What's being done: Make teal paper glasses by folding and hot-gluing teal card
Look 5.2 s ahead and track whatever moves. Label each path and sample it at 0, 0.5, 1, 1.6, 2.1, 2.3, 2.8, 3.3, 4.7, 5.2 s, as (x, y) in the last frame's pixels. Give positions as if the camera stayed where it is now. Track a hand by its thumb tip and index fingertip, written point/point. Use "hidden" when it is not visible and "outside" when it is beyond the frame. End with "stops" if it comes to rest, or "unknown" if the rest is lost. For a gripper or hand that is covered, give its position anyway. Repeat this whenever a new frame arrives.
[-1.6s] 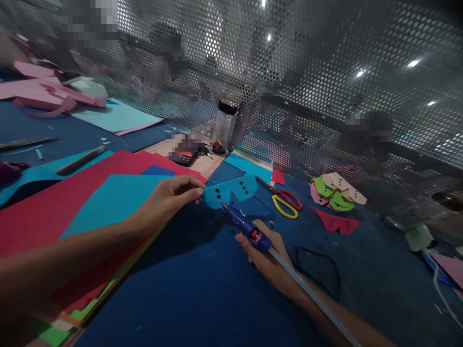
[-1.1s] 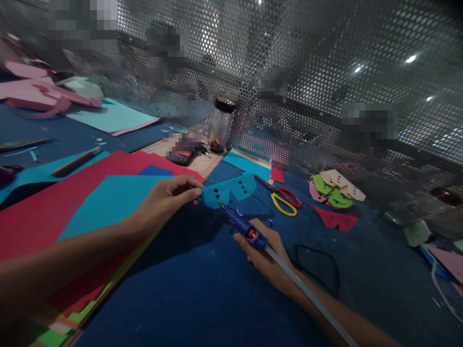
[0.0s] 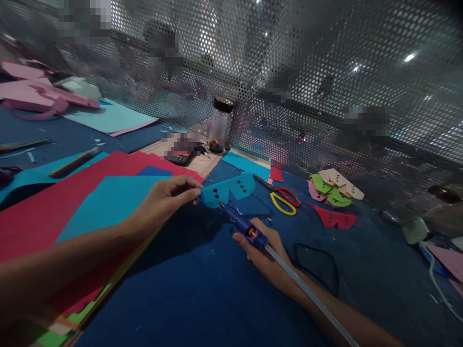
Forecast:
teal paper glasses: (228, 190) (227, 189) (227, 189) (227, 188) (213, 164) (207, 159) (192, 147) (195, 149) (198, 152) (202, 157)
blue hot glue gun: (247, 228) (247, 229) (248, 228) (252, 226) (263, 213) (261, 209) (244, 204) (250, 204) (251, 208) (256, 207)
left hand: (204, 190)/(202, 193) (203, 190)/(201, 194) (203, 189)/(201, 193) (203, 189)/(202, 193) (189, 175)/(188, 176) (185, 172)/(184, 171) (171, 163)/(166, 160) (176, 164)/(171, 162) (179, 166)/(175, 165) (181, 167)/(180, 168)
right hand: (235, 235)/(247, 242) (235, 234)/(249, 242) (236, 233)/(250, 241) (237, 235)/(242, 235) (244, 220)/(247, 223) (247, 214)/(250, 220) (238, 214)/(244, 223) (241, 213)/(246, 219) (245, 218)/(251, 226) (243, 214)/(248, 221)

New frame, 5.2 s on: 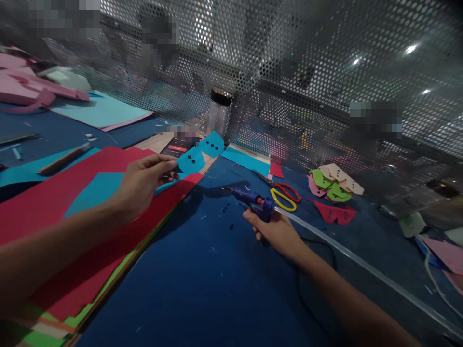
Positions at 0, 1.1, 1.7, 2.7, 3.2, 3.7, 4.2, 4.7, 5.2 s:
teal paper glasses: (200, 152) (220, 175) (222, 179) (223, 181) (223, 181) (223, 178) (220, 176) (225, 189) (227, 202)
blue hot glue gun: (256, 203) (249, 218) (246, 220) (243, 219) (248, 218) (252, 215) (294, 213) (290, 237) (302, 236)
left hand: (178, 163)/(177, 164) (196, 179)/(195, 182) (197, 181)/(196, 184) (199, 182)/(198, 186) (198, 182)/(197, 185) (197, 181)/(196, 184) (197, 178)/(194, 181) (202, 188)/(199, 187) (203, 197)/(199, 193)
right hand: (243, 211)/(248, 217) (235, 227)/(240, 227) (236, 227)/(240, 223) (241, 228)/(240, 221) (237, 225)/(242, 222) (239, 221)/(245, 218) (282, 223)/(284, 218) (295, 248)/(295, 238) (309, 251)/(309, 237)

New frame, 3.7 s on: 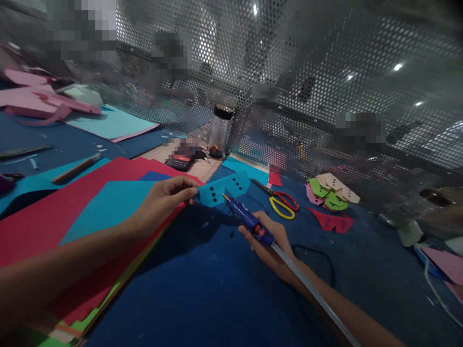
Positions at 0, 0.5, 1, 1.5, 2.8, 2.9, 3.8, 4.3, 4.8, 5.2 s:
teal paper glasses: (224, 187) (221, 185) (226, 198) (228, 210) (236, 230) (236, 230) (236, 235) (234, 220) (236, 222) (238, 227)
blue hot glue gun: (252, 223) (300, 227) (299, 254) (311, 250) (340, 250) (347, 254) (393, 277) (329, 241) (317, 241) (319, 242)
left hand: (201, 189)/(199, 192) (201, 187)/(198, 190) (205, 196)/(202, 196) (205, 205)/(201, 201) (213, 222)/(210, 215) (213, 224)/(212, 217) (214, 225)/(212, 223) (212, 216)/(207, 209) (214, 215)/(210, 211) (216, 217)/(212, 216)
right hand: (239, 228)/(245, 225) (280, 230)/(283, 226) (294, 256)/(294, 245) (308, 259)/(307, 245) (317, 260)/(316, 240) (323, 271)/(318, 249) (376, 294)/(328, 263) (316, 250)/(322, 241) (311, 248)/(314, 240) (313, 249)/(318, 235)

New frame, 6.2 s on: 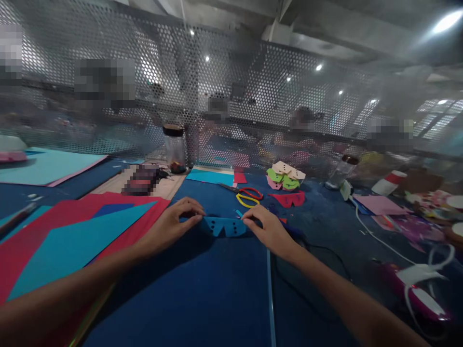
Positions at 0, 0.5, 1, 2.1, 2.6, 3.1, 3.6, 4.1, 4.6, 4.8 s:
teal paper glasses: (223, 226) (224, 227) (223, 226) (210, 250) (215, 254) (216, 250) (215, 251) (217, 246) stops
left hand: (202, 214)/(205, 217) (203, 221)/(207, 217) (202, 217)/(205, 214) (224, 216)/(223, 217) (221, 226)/(220, 229) (221, 221)/(222, 223) stops
right hand: (246, 219)/(242, 221) (245, 221)/(242, 222) (245, 220)/(242, 221) (239, 234)/(232, 234) (240, 234)/(234, 234) (239, 233)/(235, 233) (238, 234)/(234, 235) (240, 230)/(237, 232) stops

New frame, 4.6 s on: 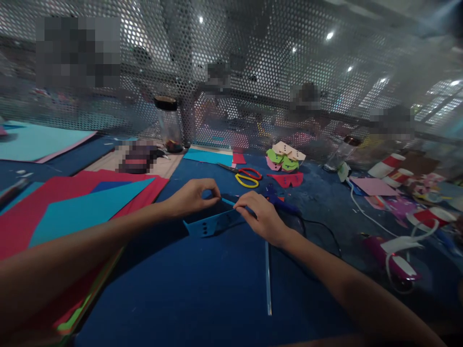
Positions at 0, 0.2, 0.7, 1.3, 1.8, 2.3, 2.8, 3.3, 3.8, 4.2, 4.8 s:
teal paper glasses: (215, 223) (216, 222) (216, 222) (214, 223) (219, 218) (218, 220) (217, 220) (230, 194) stops
left hand: (220, 198)/(218, 200) (220, 199)/(220, 201) (220, 198)/(220, 198) (221, 200)/(220, 203) (219, 188)/(221, 189) (220, 198)/(220, 201) (221, 196)/(222, 196) (199, 162)/(199, 161) (209, 173)/(209, 170) (207, 172)/(207, 172) (203, 172)/(201, 171)
right hand: (239, 208)/(235, 210) (239, 208)/(235, 209) (240, 208)/(235, 209) (239, 211)/(234, 210) (242, 206)/(237, 206) (241, 206)/(237, 207) (242, 206)/(237, 207) (256, 189)/(252, 190) stops

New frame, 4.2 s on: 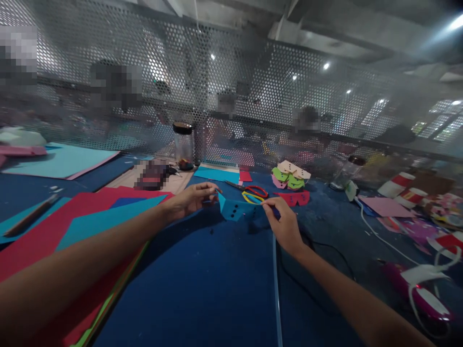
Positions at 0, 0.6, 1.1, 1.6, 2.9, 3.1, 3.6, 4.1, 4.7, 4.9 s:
teal paper glasses: (242, 208) (241, 210) (237, 213) (233, 217) (237, 209) (222, 235) (197, 258) (202, 267) (197, 265) (193, 270)
left hand: (217, 191)/(216, 191) (214, 191)/(212, 190) (214, 188)/(212, 189) (220, 193)/(221, 191) (223, 192)/(226, 201) (221, 187)/(225, 196) (230, 201)/(233, 215) (233, 210)/(233, 223) (231, 207)/(230, 219) (230, 207)/(229, 221)
right hand: (267, 205)/(262, 206) (265, 206)/(260, 207) (262, 210)/(257, 212) (259, 216)/(254, 216) (260, 213)/(257, 213) (274, 203)/(269, 199) (233, 200)/(234, 191) (232, 205)/(234, 207) (234, 206)/(231, 206) (234, 205)/(231, 203)

